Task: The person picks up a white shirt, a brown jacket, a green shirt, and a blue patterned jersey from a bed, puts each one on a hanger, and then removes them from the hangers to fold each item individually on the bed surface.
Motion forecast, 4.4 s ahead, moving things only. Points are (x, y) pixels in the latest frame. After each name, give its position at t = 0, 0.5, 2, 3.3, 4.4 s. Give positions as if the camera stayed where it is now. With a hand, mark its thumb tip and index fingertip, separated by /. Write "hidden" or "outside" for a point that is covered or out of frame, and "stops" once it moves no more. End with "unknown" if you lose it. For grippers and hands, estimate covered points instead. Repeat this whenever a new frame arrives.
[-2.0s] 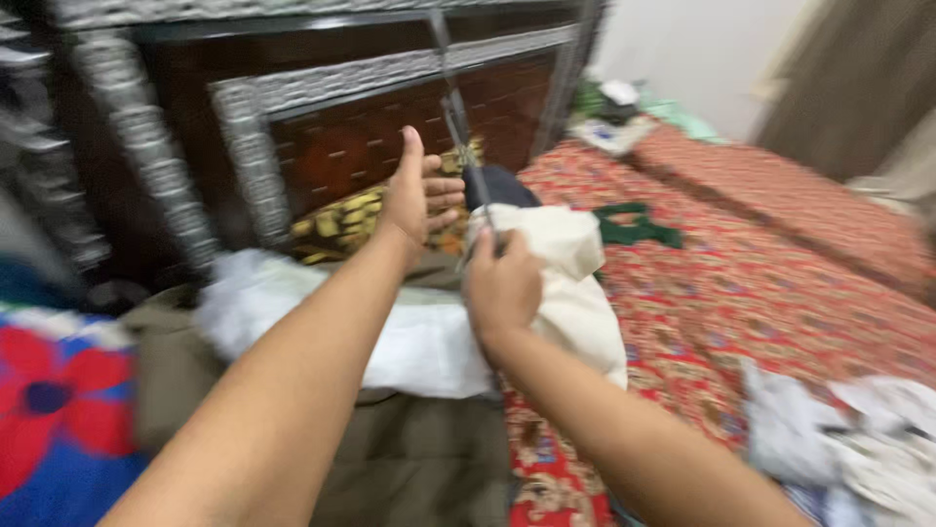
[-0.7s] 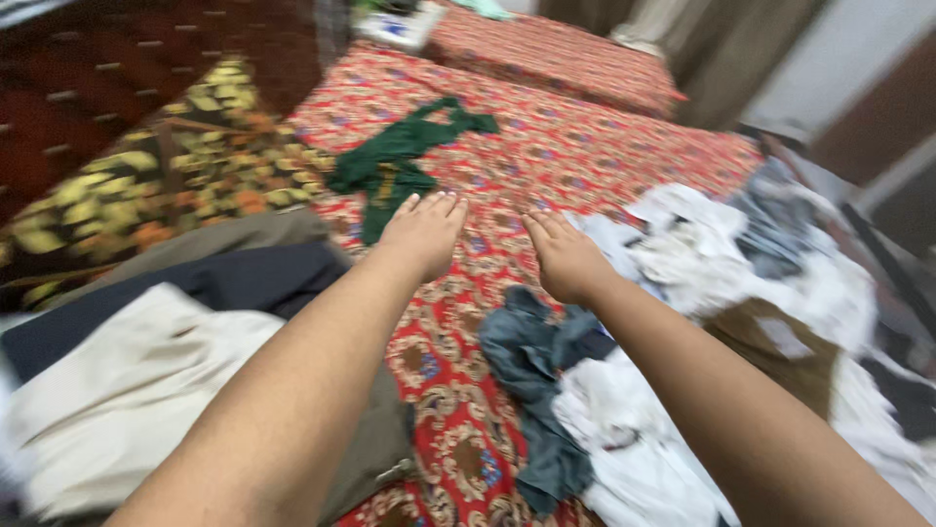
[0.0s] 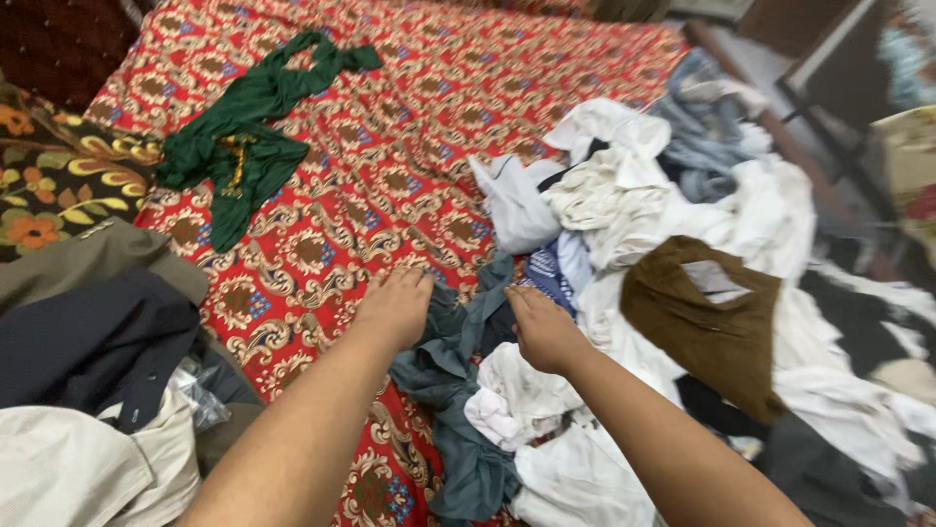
gray-green shirt: (461, 384) (440, 369) (448, 273) (430, 390) (385, 301)
left hand: (412, 304)/(424, 275) (412, 308)/(422, 289) (398, 168)/(423, 155) unknown
right hand: (521, 327)/(511, 290) (457, 313)/(456, 283) (477, 157)/(473, 166) outside (522, 236)/(516, 217)

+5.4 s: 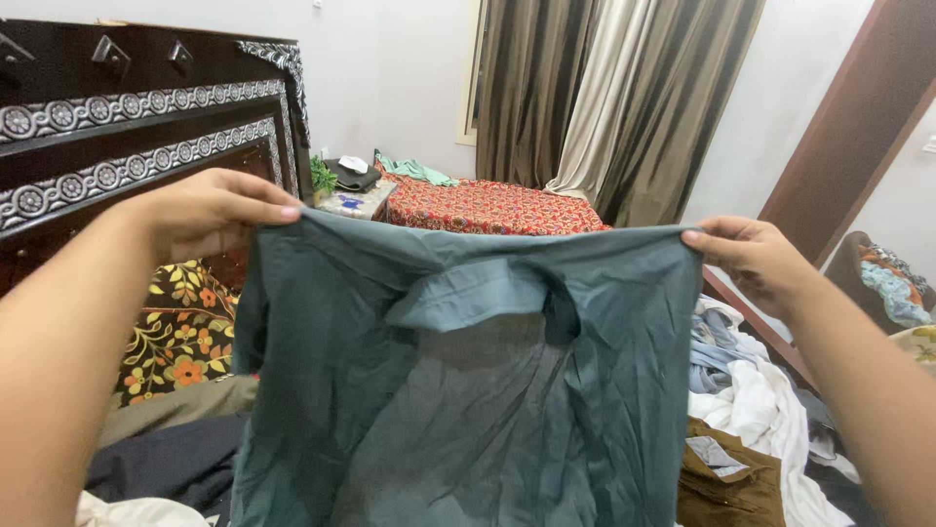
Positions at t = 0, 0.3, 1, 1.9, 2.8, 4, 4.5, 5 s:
gray-green shirt: (465, 381) (442, 376) (431, 396) (460, 378) (399, 321) (373, 404) (414, 448) (392, 451)
left hand: (291, 214)/(299, 211) (283, 196)/(294, 205) (465, 233)/(440, 227) (495, 256)/(483, 231) (441, 176)/(420, 167) (397, 254)/(356, 208) (462, 367)/(453, 324) (434, 374)/(437, 322)
right hand: (698, 235)/(691, 232) (670, 245)/(661, 246) (483, 241)/(481, 235) (521, 242)/(507, 223) (529, 270)/(513, 249) (404, 430)/(384, 427) (450, 390)/(432, 387) (481, 320)/(465, 307)

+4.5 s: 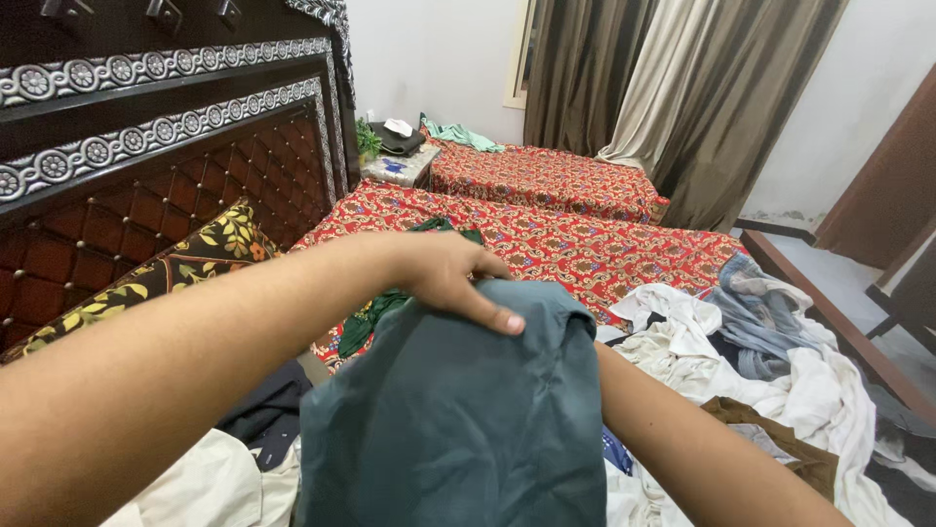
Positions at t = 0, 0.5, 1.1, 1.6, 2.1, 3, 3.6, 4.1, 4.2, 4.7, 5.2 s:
gray-green shirt: (456, 410) (434, 412) (451, 408) (453, 310) (427, 369) (468, 333) (437, 360) (402, 482) (398, 486) (405, 435) (413, 448)
left hand: (512, 331)/(501, 287) (480, 338)/(483, 284) (426, 358)/(441, 334) (442, 250)/(456, 243) (423, 380)/(431, 380) (457, 293)/(475, 273) (416, 398)/(444, 387) outside outside (375, 403)/(369, 400) (413, 453)/(411, 433)
right hand: (493, 356)/(475, 352) (530, 285)/(512, 271) (496, 340)/(490, 323) (509, 258)/(499, 236) (487, 394)/(470, 375) (517, 293)/(515, 278) (489, 413)/(469, 394) outside outside (431, 411)/(440, 383) (415, 463)/(417, 441)

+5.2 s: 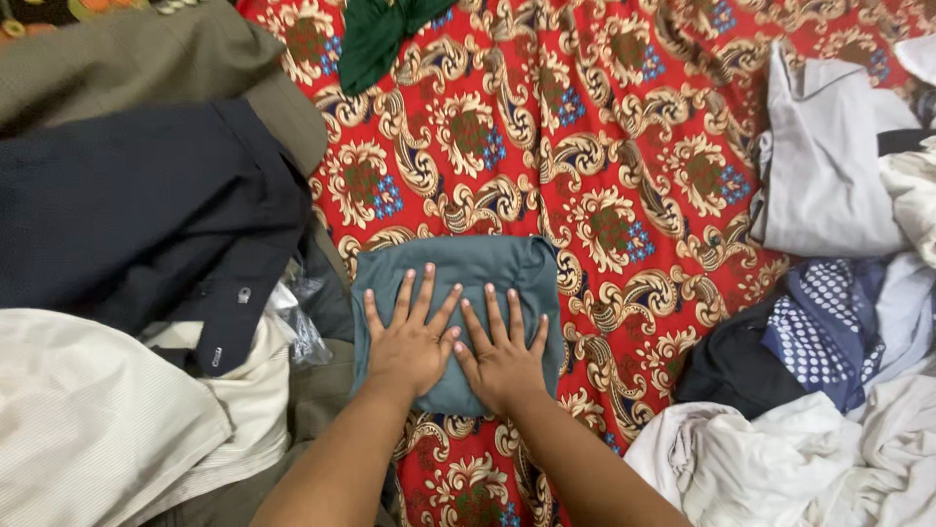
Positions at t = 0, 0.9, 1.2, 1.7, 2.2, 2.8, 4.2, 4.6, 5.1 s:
gray-green shirt: (456, 319) (501, 259) (530, 193) (532, 211) (548, 191) (562, 150) (588, 244) stops
left hand: (455, 332)/(456, 289) (494, 235)/(463, 192) (505, 154)/(491, 106) (491, 292)/(530, 217) (532, 222)/(507, 184) (509, 176)/(538, 171) (596, 303)/(631, 201) (782, 440)/(827, 357) (754, 410)/(765, 359)
right hand: (456, 347)/(465, 301) (530, 246)/(561, 245) (544, 233)/(550, 194) (537, 314)/(547, 231) (573, 233)/(572, 193) (577, 231)/(563, 191) (791, 403)/(828, 324) outside (798, 438)/(830, 428)

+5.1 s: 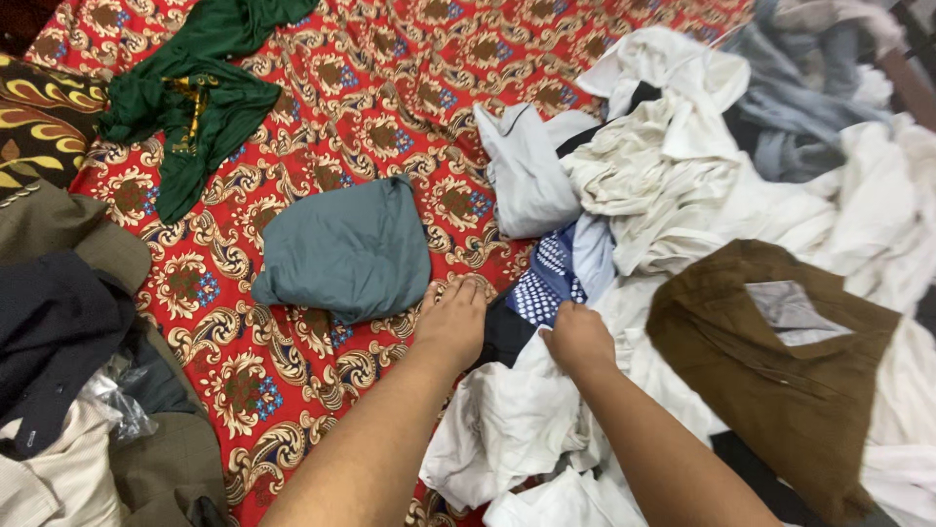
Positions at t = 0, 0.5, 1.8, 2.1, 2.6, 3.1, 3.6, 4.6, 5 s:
blue patterned jersey: (544, 283) (543, 302) (393, 430) (426, 385) (438, 373) (404, 412) (398, 428) (377, 422) (326, 342)
left hand: (471, 317)/(478, 283) (493, 283)/(476, 280) (326, 428)/(331, 412) (410, 351)/(416, 334) (446, 304)/(412, 319) (379, 411)/(360, 396) (345, 397)/(341, 382) (337, 397)/(335, 377) (122, 322)/(92, 284)
right hand: (542, 333)/(565, 319) (509, 343)/(509, 342) (473, 358)/(495, 338) (498, 314)/(504, 294) (404, 418)/(396, 401) (465, 319)/(453, 298) (426, 347)/(432, 343) (444, 365)/(444, 344) (525, 218)/(508, 200)

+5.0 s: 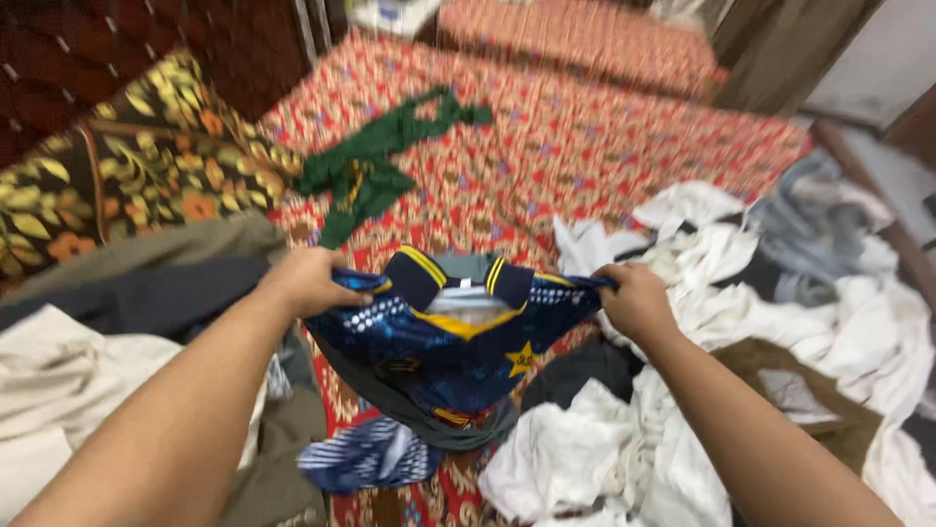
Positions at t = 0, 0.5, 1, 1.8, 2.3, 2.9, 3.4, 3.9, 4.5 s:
blue patterned jersey: (446, 359) (509, 362) (472, 351) (467, 383) (477, 392) (453, 381) (469, 354) (407, 285) (450, 250)
left hand: (361, 307)/(341, 284) (294, 18)/outside outside outside (584, 48)/(513, 40) (577, 75)/(607, 72) (645, 54)/(612, 19) outside outside
right hand: (605, 292)/(595, 279) (758, 234)/(703, 230) outside outside (614, 33)/(622, 40) (603, 85)/(598, 84) (658, 29)/(642, 30) (614, 233)/(627, 183) (597, 244)/(607, 239)

